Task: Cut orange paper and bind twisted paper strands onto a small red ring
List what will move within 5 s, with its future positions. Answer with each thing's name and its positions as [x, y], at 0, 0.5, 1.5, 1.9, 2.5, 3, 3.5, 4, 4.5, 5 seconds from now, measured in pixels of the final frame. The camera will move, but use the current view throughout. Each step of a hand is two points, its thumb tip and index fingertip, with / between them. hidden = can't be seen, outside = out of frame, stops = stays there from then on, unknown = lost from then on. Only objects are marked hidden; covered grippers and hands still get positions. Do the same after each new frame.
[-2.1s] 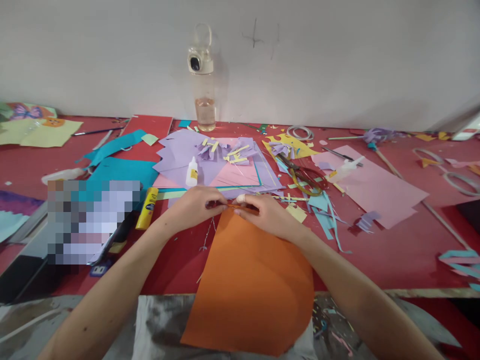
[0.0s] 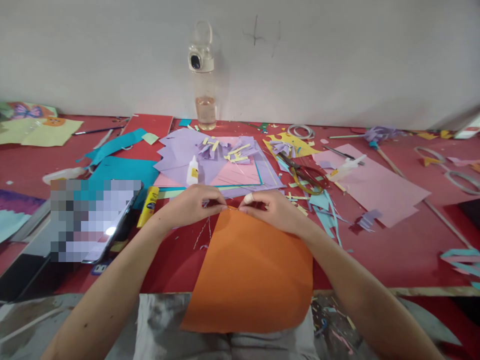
orange paper sheet: [251, 272] [252, 269] [252, 267] [250, 267] [247, 265] [257, 265] [259, 266] [258, 268] [254, 266] [253, 267]
yellow patterned pencil: [291, 198] [287, 189] [279, 172] [316, 168] [260, 227] [250, 233] [250, 233] [249, 232] [299, 188] [275, 181]
right hand: [243, 208]/[242, 213] [269, 193]/[262, 196] [277, 176]/[267, 177] [342, 159]/[345, 133] [244, 196]/[245, 201] [241, 210]/[242, 211] [240, 209]/[241, 212] [240, 209]/[239, 209] [246, 190]/[240, 206] [238, 196]/[246, 206]

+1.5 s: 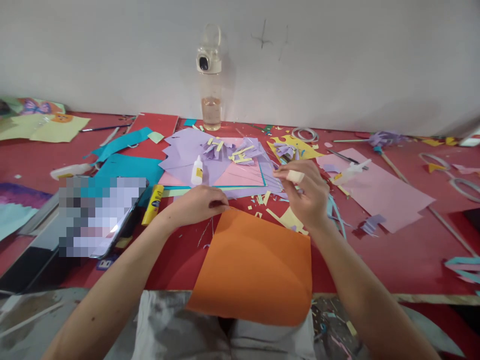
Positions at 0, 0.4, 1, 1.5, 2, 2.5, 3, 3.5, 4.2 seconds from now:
yellow patterned pencil: [283, 174] [321, 172] [262, 228] [252, 234] [253, 234] [251, 233] [304, 190] [280, 182] [279, 184]
right hand: [282, 178]/[272, 179] [348, 163]/[351, 138] [247, 197]/[249, 202] [244, 211]/[245, 211] [243, 210]/[244, 212] [243, 210]/[242, 210] [250, 191]/[244, 207] [242, 196]/[250, 207] [240, 199]/[248, 208]

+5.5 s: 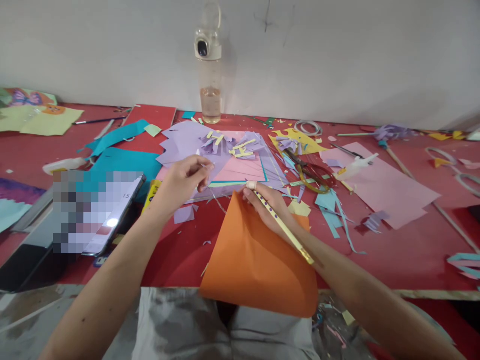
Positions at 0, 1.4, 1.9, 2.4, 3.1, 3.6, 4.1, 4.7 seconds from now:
orange paper sheet: [257, 257] [258, 265] [261, 267] [250, 260] [248, 263] [245, 270] [244, 273] [247, 278]
yellow patterned pencil: [282, 224] [244, 225] [244, 236] [254, 216] [253, 215] [253, 221] [248, 216] [249, 216]
small red ring with twisted paper strands: [209, 178] [222, 171] [217, 167] [229, 178] [233, 181] [233, 182] [236, 183] [241, 188]
left hand: [213, 167]/[214, 169] [219, 175]/[220, 169] [215, 168]/[214, 163] [228, 179]/[222, 174] [233, 182]/[226, 178] [234, 183]/[228, 181] [234, 181]/[233, 181] [238, 188]/[238, 187]
right hand: [245, 190]/[243, 199] [234, 206]/[236, 193] [233, 215]/[233, 208] [247, 193]/[257, 188] [253, 190]/[258, 189] [251, 190]/[257, 188] [248, 192]/[258, 190] [246, 193]/[258, 190]

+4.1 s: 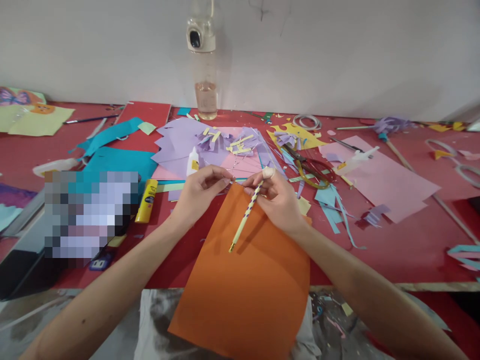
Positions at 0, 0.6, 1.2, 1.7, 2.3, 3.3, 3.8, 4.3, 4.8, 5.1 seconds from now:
orange paper sheet: [244, 273] [246, 277] [249, 269] [248, 272] [246, 275] [247, 274] [248, 278] [253, 283] [252, 283] [252, 276]
yellow patterned pencil: [247, 214] [248, 215] [248, 215] [249, 214] [247, 214] [249, 208] [245, 210] [288, 169] stops
left hand: [231, 179]/[231, 179] [236, 185]/[236, 185] [236, 186]/[238, 185] [236, 186]/[239, 180] [235, 184]/[238, 180] [230, 180]/[235, 180] [230, 180]/[233, 179] [227, 184]/[233, 184] stops

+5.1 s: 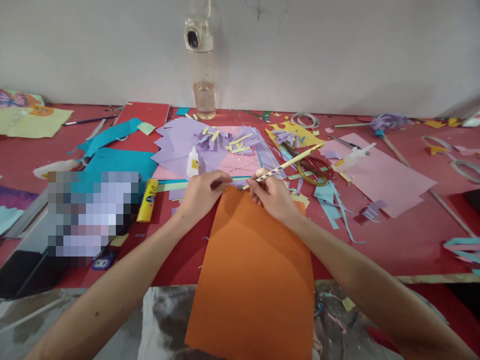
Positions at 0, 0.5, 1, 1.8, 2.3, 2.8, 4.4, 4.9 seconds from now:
orange paper sheet: [253, 272] [253, 275] [254, 276] [256, 271] [262, 278] [263, 268] [252, 269] [244, 271]
yellow patterned pencil: [283, 165] [282, 166] [257, 210] [252, 205] [256, 204] [263, 193] [261, 202] [261, 202]
large scissors with yellow and red handles: [307, 165] [307, 165] [307, 165] [307, 165] [307, 165] [307, 165] [300, 159] [307, 139]
small red ring with twisted paper strands: [234, 185] [234, 184] [216, 172] hidden hidden hidden hidden hidden
left hand: [225, 184]/[232, 184] [224, 184]/[233, 184] [212, 172]/[220, 169] [223, 194]/[234, 174] [226, 206]/[239, 176] [225, 207]/[236, 173] [239, 214]/[237, 210] [239, 209]/[236, 206]
right hand: [247, 180]/[253, 187] [247, 180]/[253, 187] [244, 189]/[240, 185] [241, 192]/[245, 185] [245, 186]/[246, 179] [261, 171]/[258, 169] [309, 168]/[308, 161] [296, 153]/[304, 141]

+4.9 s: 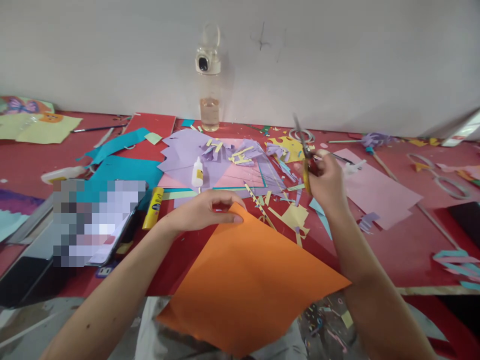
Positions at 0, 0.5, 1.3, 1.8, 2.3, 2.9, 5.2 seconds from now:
orange paper sheet: [249, 280] [240, 268] [269, 184] [287, 201] [299, 199] [239, 192] [226, 184]
large scissors with yellow and red handles: [305, 155] [255, 207] [402, 208] [385, 266] [362, 274] [274, 243] hidden
left hand: [244, 219]/[241, 216] [241, 212]/[239, 208] [161, 138]/[168, 119] [196, 225]/[188, 198] [267, 253]/[225, 209] [220, 221]/[208, 207] [230, 223]/[233, 246]
right hand: [296, 167]/[303, 156] [252, 221]/[248, 204] [344, 205]/[366, 209] [319, 257]/[315, 233] [315, 257]/[315, 251] [235, 244]/[254, 229] unknown

